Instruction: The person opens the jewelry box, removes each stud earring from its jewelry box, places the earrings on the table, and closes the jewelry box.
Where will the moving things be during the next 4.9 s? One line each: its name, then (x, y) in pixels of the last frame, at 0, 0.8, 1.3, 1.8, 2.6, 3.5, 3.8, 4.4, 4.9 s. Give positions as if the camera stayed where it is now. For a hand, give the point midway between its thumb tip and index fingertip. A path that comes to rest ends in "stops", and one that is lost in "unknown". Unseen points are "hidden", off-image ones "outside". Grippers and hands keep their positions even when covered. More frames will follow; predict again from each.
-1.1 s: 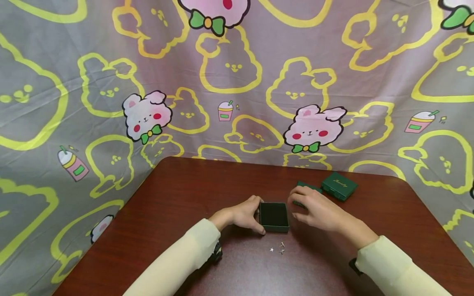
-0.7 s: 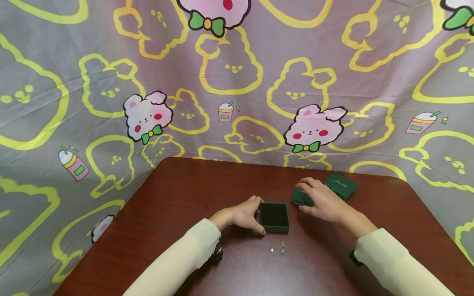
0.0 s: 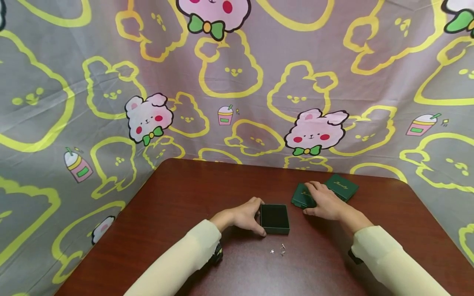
green jewelry box lid with gold lettering: (306, 196) (305, 196) (303, 194) (296, 195) (282, 202) (272, 212) (273, 214) stops
right hand: (304, 197) (305, 196) (303, 194) (295, 196) (281, 203) (271, 215) (271, 217) (271, 219) (277, 216)

